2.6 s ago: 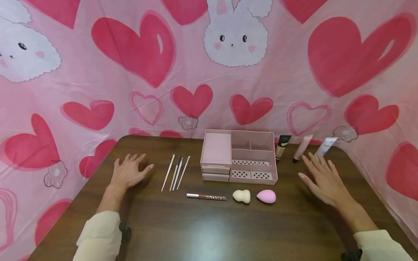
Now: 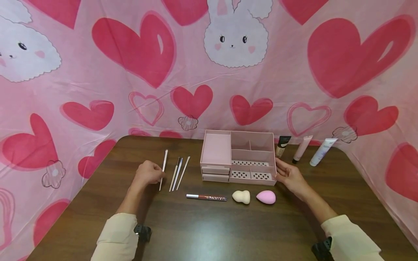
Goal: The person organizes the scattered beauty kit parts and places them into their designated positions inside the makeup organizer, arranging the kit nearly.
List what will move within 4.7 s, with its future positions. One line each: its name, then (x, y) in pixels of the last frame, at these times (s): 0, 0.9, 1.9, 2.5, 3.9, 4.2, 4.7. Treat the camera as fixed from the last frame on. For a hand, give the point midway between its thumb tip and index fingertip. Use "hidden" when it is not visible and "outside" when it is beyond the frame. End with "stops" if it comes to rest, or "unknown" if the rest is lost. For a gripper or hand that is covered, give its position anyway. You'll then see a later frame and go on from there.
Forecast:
pale pink makeup brush: (163, 170) (170, 161) (185, 150) (190, 147) (210, 138) (213, 140) (220, 143)
left hand: (162, 177) (170, 168) (185, 157) (191, 153) (210, 144) (214, 146) (220, 151)

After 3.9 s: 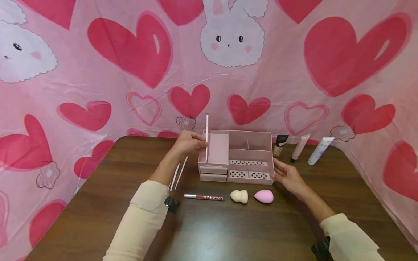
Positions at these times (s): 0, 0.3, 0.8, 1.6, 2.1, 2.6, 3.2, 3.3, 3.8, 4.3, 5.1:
pale pink makeup brush: (207, 138) (211, 139) (218, 142) (224, 147) stops
left hand: (208, 144) (211, 146) (217, 150) (224, 158) (224, 158) (220, 155) (206, 148) (203, 147) (187, 152) (173, 162) (170, 176)

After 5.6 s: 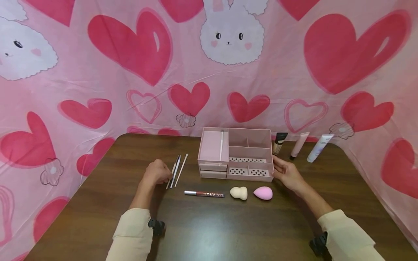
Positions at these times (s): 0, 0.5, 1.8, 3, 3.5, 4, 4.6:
cream makeup brush with dark tip: (172, 172) (171, 173) (184, 148) (211, 143) (216, 145) stops
left hand: (169, 179) (169, 178) (183, 156) (209, 147) (215, 148) (217, 151) (218, 153)

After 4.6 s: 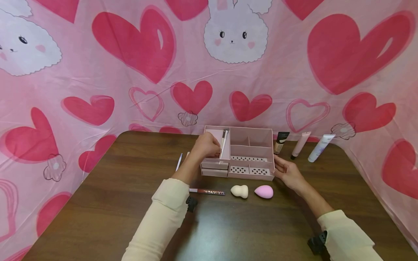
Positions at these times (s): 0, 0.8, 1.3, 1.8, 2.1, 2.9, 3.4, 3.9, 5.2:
left hand: (220, 151) (217, 148) (210, 146) (189, 148) (179, 155) (174, 175) (171, 178) (172, 178) (174, 173)

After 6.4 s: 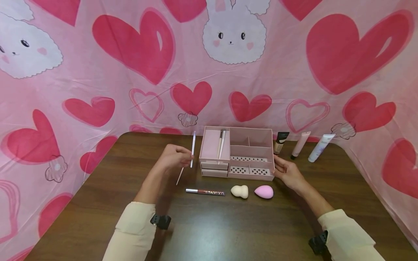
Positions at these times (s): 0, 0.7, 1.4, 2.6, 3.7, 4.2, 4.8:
lavender makeup brush: (193, 149) (203, 140) (211, 140) (217, 144) stops
left hand: (192, 156) (202, 149) (210, 148) (217, 151) (216, 153) (214, 150) (205, 153)

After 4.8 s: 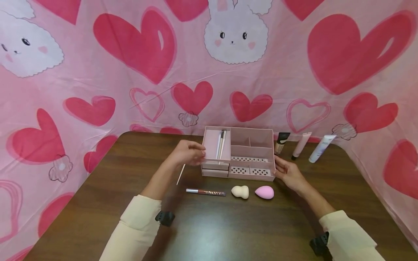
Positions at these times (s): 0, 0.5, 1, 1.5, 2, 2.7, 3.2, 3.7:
left hand: (206, 153) (191, 155) (180, 169) (178, 174) (178, 174) (179, 173) (180, 174) (183, 171)

